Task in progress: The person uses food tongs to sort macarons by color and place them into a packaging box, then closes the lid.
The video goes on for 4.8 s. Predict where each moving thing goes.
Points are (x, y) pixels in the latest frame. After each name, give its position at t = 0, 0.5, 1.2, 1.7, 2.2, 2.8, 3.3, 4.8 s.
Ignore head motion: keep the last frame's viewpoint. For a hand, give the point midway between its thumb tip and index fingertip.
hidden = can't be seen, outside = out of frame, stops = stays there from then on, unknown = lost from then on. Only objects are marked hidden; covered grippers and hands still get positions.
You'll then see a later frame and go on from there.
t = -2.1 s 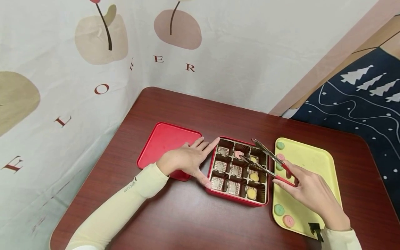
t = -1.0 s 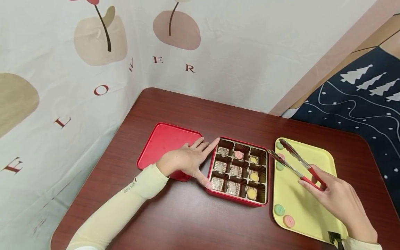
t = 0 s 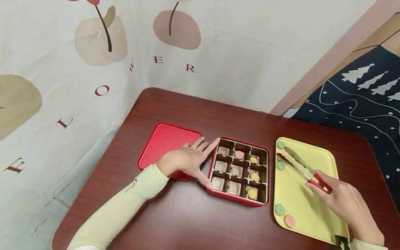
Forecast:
metal tongs with red handles: (306, 172) (306, 173) (308, 175) (310, 177) (310, 176) (308, 173) (299, 173) (264, 179)
pink macaron: (281, 158) (283, 157) (289, 160) (292, 162) hidden hidden hidden hidden
right hand: (307, 181) (305, 182) (308, 183) (311, 184) (311, 184) (309, 181) (301, 181) (265, 186)

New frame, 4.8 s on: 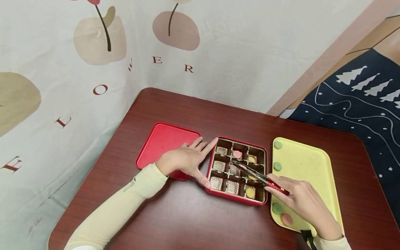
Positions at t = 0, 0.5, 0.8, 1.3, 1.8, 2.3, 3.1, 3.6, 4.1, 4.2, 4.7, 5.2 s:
metal tongs with red handles: (261, 178) (259, 179) (262, 179) (273, 186) (291, 198) (311, 213) (319, 232) (320, 230) (322, 228) (322, 227) (319, 222) (314, 215)
pink macaron: (286, 219) (286, 219) (286, 219) (286, 219) (286, 219) (286, 219) (286, 219) (289, 214) (291, 208) (293, 205) (295, 201) hidden
right hand: (262, 185) (261, 186) (262, 185) (274, 194) (291, 207) (312, 221) (322, 240) unknown

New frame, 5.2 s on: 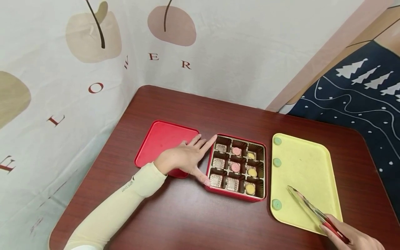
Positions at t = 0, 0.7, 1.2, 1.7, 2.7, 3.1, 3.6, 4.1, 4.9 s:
metal tongs with red handles: (315, 211) (307, 200) (294, 195) (279, 190) (257, 193) (256, 192) (262, 191) (271, 195) (293, 203)

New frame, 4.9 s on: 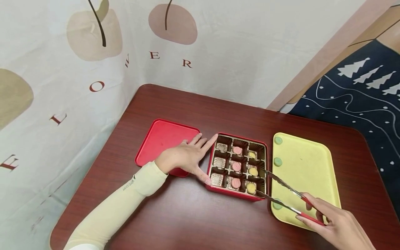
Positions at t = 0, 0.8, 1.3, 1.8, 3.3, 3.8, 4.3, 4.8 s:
metal tongs with red handles: (294, 202) (312, 216) (312, 224) (312, 226) (310, 211) (305, 200) (295, 186) (264, 178)
green macaron: (277, 204) (277, 204) (277, 204) (277, 204) (289, 193) (284, 182) (272, 169) (243, 167)
right hand: (296, 211) (313, 225) (311, 231) (311, 230) (312, 217) (305, 207) (295, 195) (266, 186)

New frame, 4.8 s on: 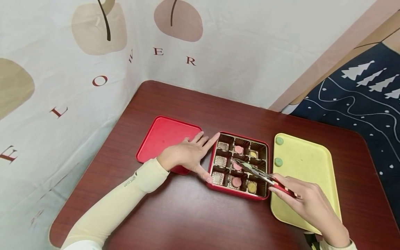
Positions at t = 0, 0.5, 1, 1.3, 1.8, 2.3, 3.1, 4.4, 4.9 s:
metal tongs with red handles: (266, 178) (252, 180) (243, 182) (244, 182) (244, 184) (245, 181) (260, 176) (302, 175) (305, 178)
green macaron: (245, 166) (229, 170) (221, 173) (220, 173) (217, 179) stops
right hand: (268, 186) (254, 186) (246, 187) (246, 186) (247, 188) (248, 186) (262, 184) (301, 186) (306, 188)

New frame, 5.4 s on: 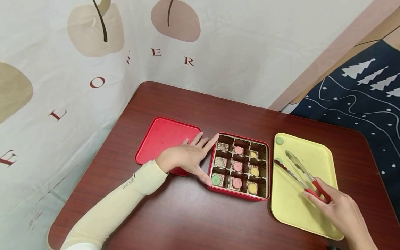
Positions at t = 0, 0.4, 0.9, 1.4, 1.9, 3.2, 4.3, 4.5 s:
metal tongs with red handles: (306, 178) (306, 180) (304, 181) (303, 181) (302, 180) (296, 170) (255, 166) (249, 168)
green macaron: (279, 162) (279, 162) (279, 162) (281, 161) (284, 164) (278, 154) (237, 156) (230, 157)
right hand: (306, 189) (306, 191) (305, 191) (304, 192) (303, 191) (296, 180) (257, 173) (252, 174)

